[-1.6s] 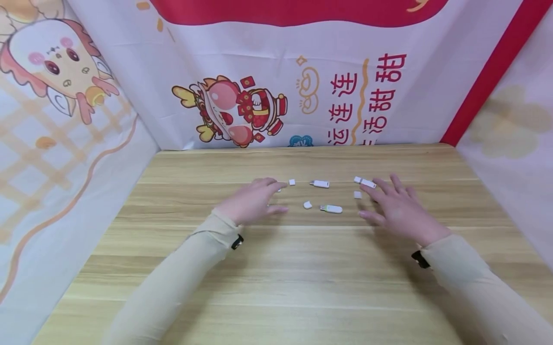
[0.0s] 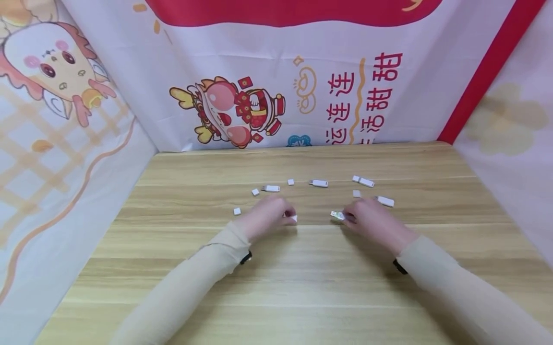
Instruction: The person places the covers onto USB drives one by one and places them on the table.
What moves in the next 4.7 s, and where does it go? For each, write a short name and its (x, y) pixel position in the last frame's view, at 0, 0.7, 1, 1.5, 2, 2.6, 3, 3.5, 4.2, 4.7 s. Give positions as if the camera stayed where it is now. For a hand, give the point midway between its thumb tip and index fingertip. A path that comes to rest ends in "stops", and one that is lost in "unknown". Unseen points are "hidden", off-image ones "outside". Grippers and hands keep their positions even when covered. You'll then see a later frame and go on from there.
white USB drive with green band: (340, 217) (335, 246) (331, 254) (326, 260) (319, 260) (314, 258) (310, 257) (309, 254) stops
rounded white USB cap: (294, 218) (281, 251) (281, 256) (288, 261) (293, 260) (296, 258) (298, 256) stops
left hand: (293, 221) (280, 252) (280, 260) (287, 263) (291, 261) (295, 259) stops
right hand: (343, 221) (332, 248) (330, 256) (325, 263) (318, 262) unknown

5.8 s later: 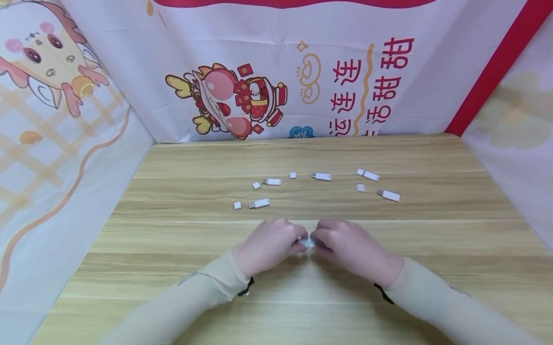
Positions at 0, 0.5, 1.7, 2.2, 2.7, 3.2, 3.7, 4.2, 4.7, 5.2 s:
white USB drive with green band: (310, 243) (309, 228) (308, 229) (308, 230) (314, 231) stops
rounded white USB cap: (304, 242) (305, 228) stops
rectangular white USB drive: (322, 176) (322, 176) (322, 176) (322, 176) (322, 176) (322, 176) (324, 176) (322, 176) (329, 179) (339, 188)
square white USB cap: (293, 175) (293, 175) (293, 175) (293, 175) (293, 175) (293, 175) (296, 174) (299, 174) (301, 176) (301, 184)
left hand: (302, 244) (301, 229) (300, 230) (299, 231) (292, 223) (288, 176) (290, 177) (293, 177) (294, 177) (297, 187)
right hand: (310, 244) (306, 231) (306, 229) (307, 230) (311, 226) (330, 183) (323, 175) (322, 179) (331, 184) (338, 193)

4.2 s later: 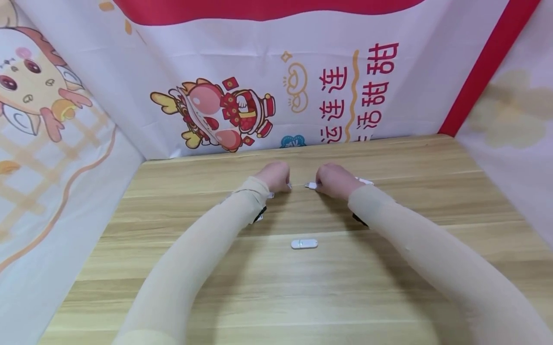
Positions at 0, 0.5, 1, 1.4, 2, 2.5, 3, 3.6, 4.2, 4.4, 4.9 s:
rectangular white USB drive: (313, 186) (319, 189) (329, 198) (337, 225) (330, 262) (324, 272) (317, 276) (311, 281) (309, 282) (308, 282) (302, 282)
square white USB cap: (289, 186) (290, 188) (290, 196) (286, 223) (286, 258) (288, 270) (288, 275) (289, 281) stops
left hand: (284, 187) (285, 187) (287, 199) (285, 226) (286, 258) (289, 269) (288, 272) (289, 279) unknown
right hand: (314, 188) (323, 194) (329, 204) (335, 230) (330, 264) (327, 273) (320, 277) (314, 282) (312, 282) (310, 282) (305, 283)

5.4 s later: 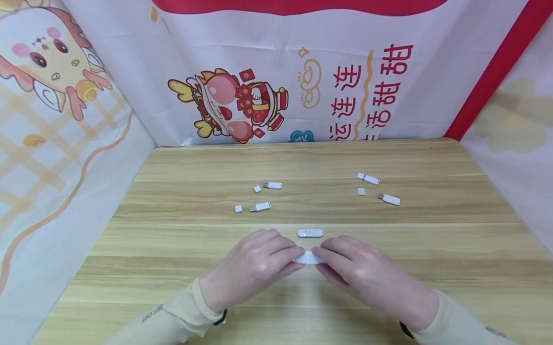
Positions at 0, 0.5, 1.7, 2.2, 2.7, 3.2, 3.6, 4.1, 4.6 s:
rectangular white USB drive: (312, 258) (310, 254) (313, 231) (313, 210) (314, 210) (309, 219) stops
square white USB cap: (302, 258) (301, 255) (305, 232) (305, 210) (307, 210) (304, 219) stops
left hand: (300, 258) (299, 257) (303, 235) (304, 213) (306, 212) (301, 220) stops
right hand: (311, 258) (308, 255) (313, 236) (311, 216) (311, 213) (306, 221) stops

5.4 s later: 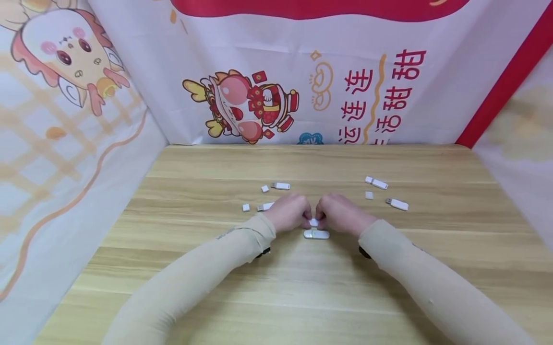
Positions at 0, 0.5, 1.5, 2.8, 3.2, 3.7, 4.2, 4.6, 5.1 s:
white USB drive: (282, 186) (282, 186) (281, 186) (302, 190) (330, 230) (343, 251) (342, 259) (336, 261) (329, 261)
small white USB cap: (264, 189) (264, 189) (265, 189) (267, 190) (274, 229) (284, 256) (291, 263) (294, 262) (302, 260)
left hand: (307, 224) (304, 224) (261, 190) (264, 194) (272, 230) (280, 256) (287, 264) (290, 262) (299, 259)
right hand: (313, 224) (312, 223) (284, 186) (299, 196) (327, 232) (340, 253) (339, 260) (334, 262) (328, 262)

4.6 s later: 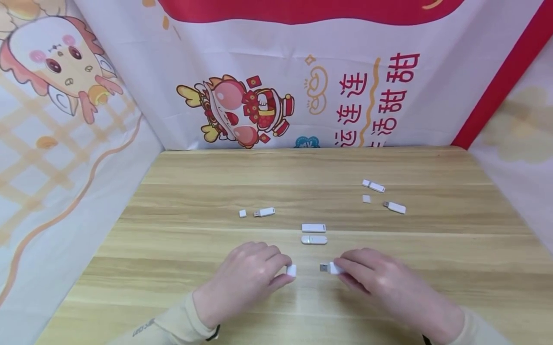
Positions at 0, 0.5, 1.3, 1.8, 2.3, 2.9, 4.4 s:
white USB drive: (334, 268) (327, 269) (323, 270) (323, 268) (323, 266) (320, 267) (320, 248)
small white USB cap: (291, 270) (300, 268) (308, 269) (311, 267) (311, 266) (311, 268) (312, 247)
left hand: (287, 270) (296, 268) (304, 268) (307, 266) (307, 266) (305, 270) (307, 251)
right hand: (332, 271) (325, 270) (321, 272) (320, 269) (319, 268) (318, 267) (317, 250)

